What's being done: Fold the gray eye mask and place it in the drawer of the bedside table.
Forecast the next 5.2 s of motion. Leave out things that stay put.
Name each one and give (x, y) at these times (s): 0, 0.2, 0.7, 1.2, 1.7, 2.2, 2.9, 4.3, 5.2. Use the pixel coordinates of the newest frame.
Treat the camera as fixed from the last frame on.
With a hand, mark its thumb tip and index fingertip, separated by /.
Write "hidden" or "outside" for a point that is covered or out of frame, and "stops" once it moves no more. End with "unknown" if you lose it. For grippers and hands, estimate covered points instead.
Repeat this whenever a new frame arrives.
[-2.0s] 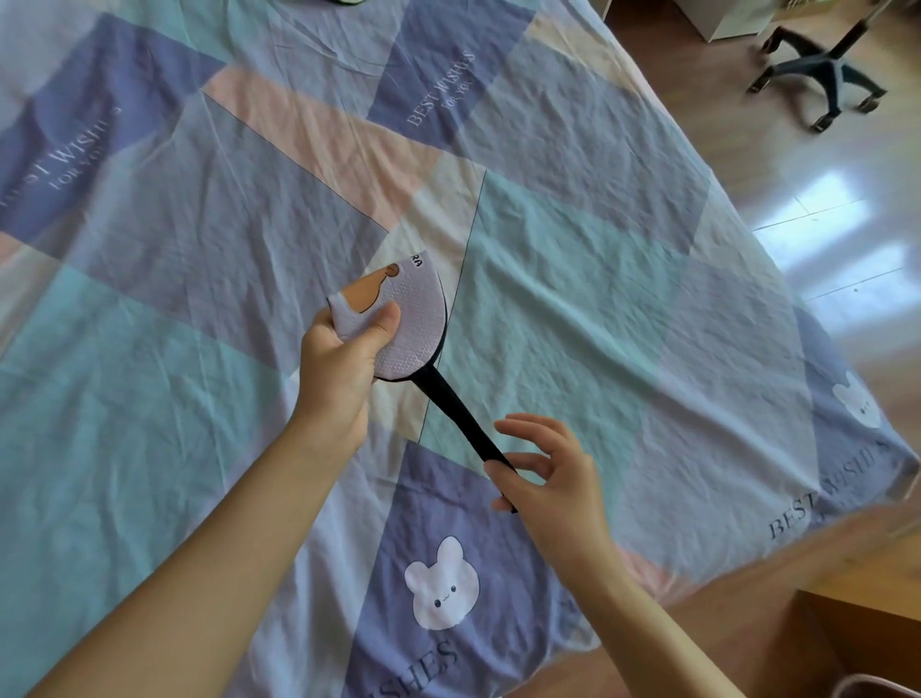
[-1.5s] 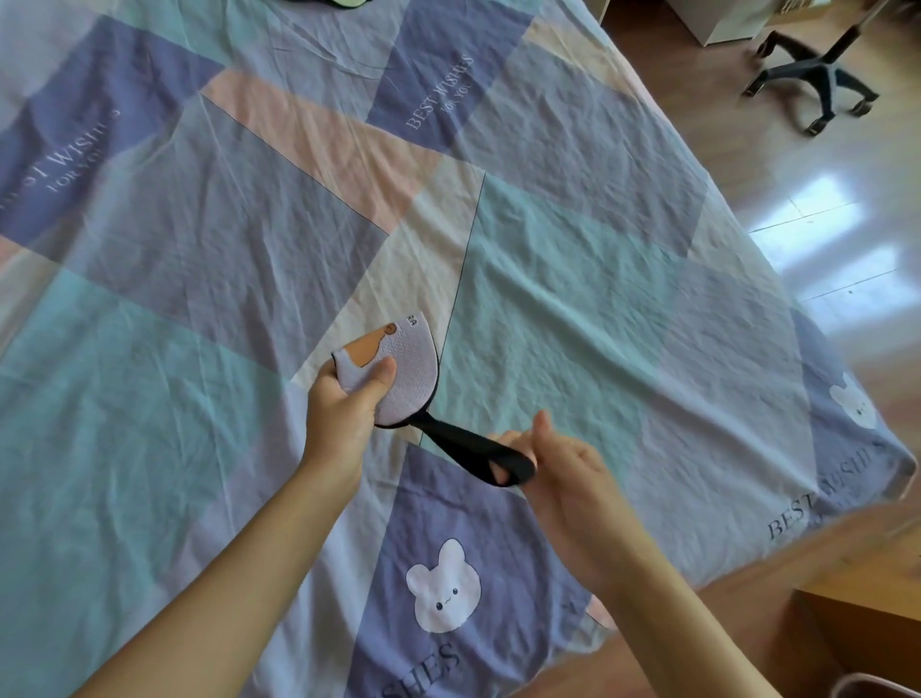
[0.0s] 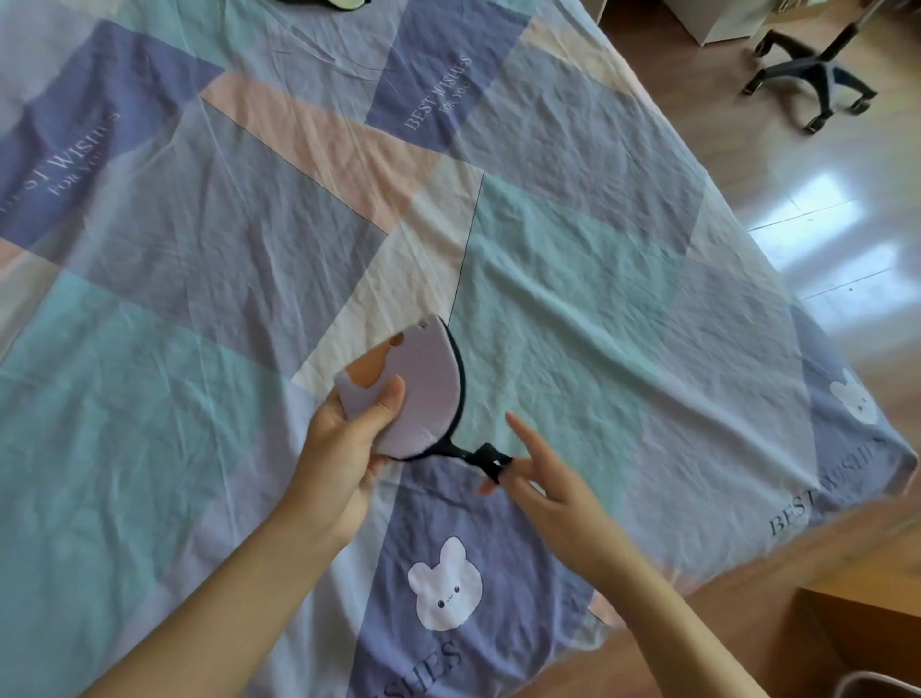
gray eye mask with black strap: (407, 389) (377, 373) (446, 438) (450, 472) (460, 476) (450, 469) (438, 440) (408, 359) hidden
left hand: (402, 381)/(403, 343) (374, 365)/(371, 334) (449, 422)/(449, 393) (466, 486)/(489, 451) (507, 450)/(480, 441) (466, 441)/(472, 429) (444, 404)/(463, 405) (350, 273)/(384, 293) unknown
right hand: (504, 469)/(493, 411) (528, 453)/(501, 413) (466, 491)/(553, 365) (448, 535)/(550, 362) (428, 556)/(521, 353) (436, 572)/(551, 367) (433, 486)/(492, 435) (396, 399)/(385, 331) unknown

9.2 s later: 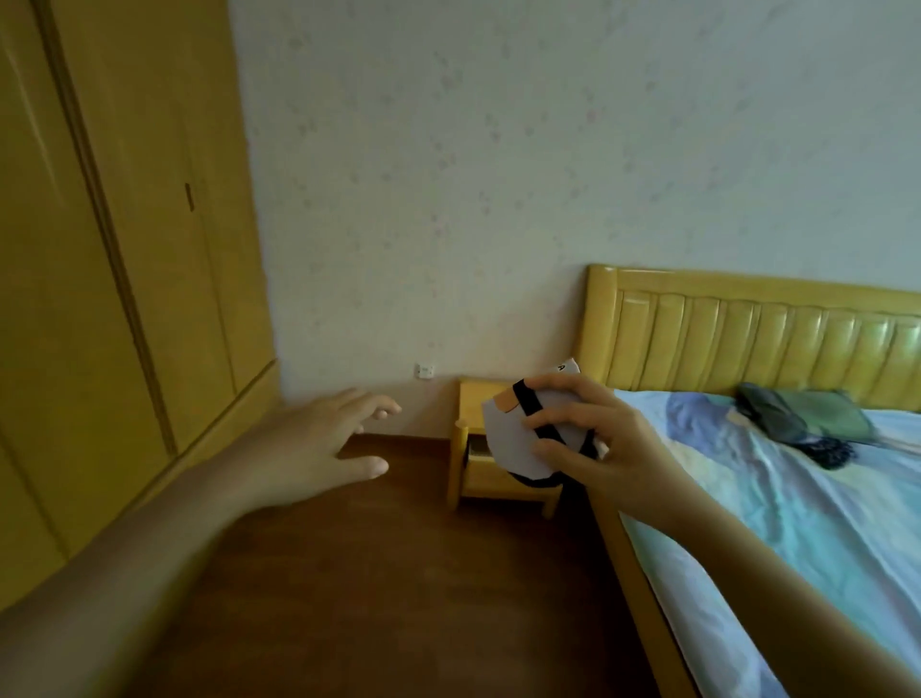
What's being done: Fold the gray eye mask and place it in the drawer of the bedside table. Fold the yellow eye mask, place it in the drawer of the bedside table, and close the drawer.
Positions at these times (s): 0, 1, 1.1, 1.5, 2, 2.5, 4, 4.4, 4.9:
gray eye mask with black strap: (534, 426) (547, 276) (544, 279) (523, 315) (503, 390) (494, 432) hidden (510, 343) hidden
left hand: (397, 459)/(410, 403) (512, 327)/(516, 315) (518, 324)/(519, 317) (515, 334)/(515, 338) (495, 399)/(494, 402) (481, 437)/(484, 440) (504, 393)/(505, 393) (530, 316)/(533, 312) (567, 259)/(577, 254)
right hand: (537, 443)/(523, 424) (549, 319)/(543, 313) (547, 320)/(542, 315) (523, 341)/(516, 338) (507, 404)/(502, 403) (497, 438)/(494, 443) (514, 396)/(511, 395) (544, 320)/(542, 313) (578, 266)/(587, 254)

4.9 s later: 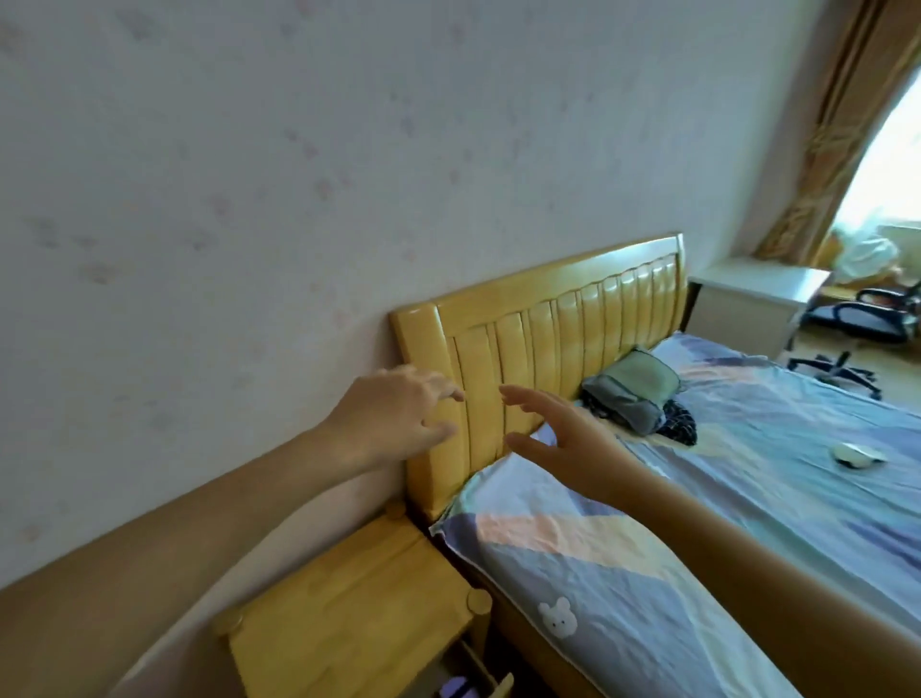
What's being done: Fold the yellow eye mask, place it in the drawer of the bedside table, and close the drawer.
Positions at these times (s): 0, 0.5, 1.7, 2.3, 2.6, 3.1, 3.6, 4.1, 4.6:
left hand: (464, 420)/(470, 389) outside unknown
right hand: (504, 434)/(498, 381) outside unknown

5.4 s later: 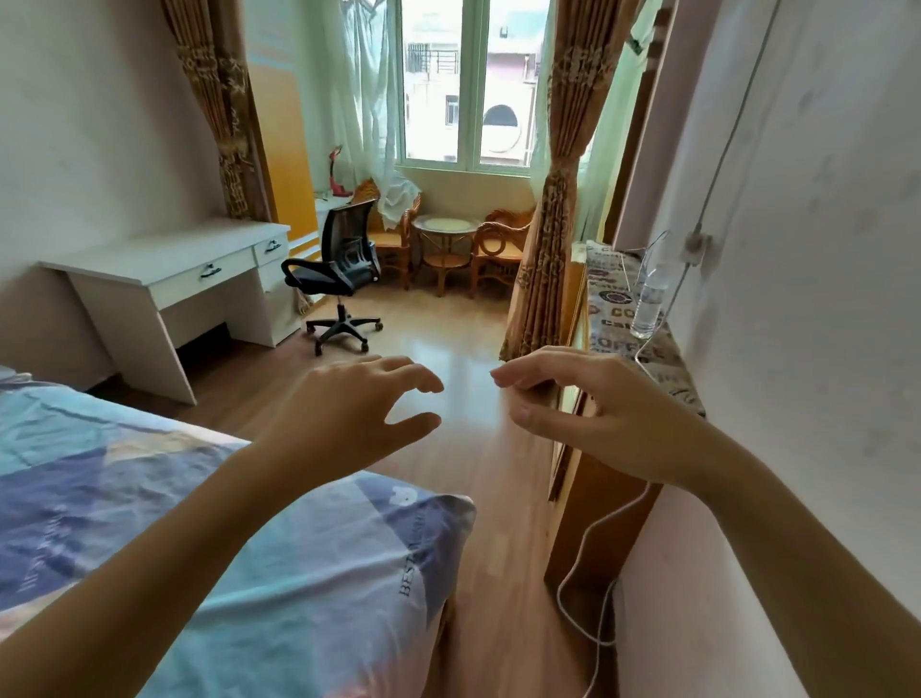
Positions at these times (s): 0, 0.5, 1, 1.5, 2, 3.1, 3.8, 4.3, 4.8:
left hand: (444, 418)/(447, 386) (495, 287)/(493, 279) (513, 243)/(512, 238) (466, 211)/(464, 207) (363, 187)/(361, 181) (71, 270)/(59, 271) outside outside outside
right hand: (510, 408)/(488, 372) (533, 267)/(521, 254) (537, 229)/(527, 221) (481, 201)/(472, 194) (372, 174)/(363, 168) (84, 249)/(70, 251) outside outside outside

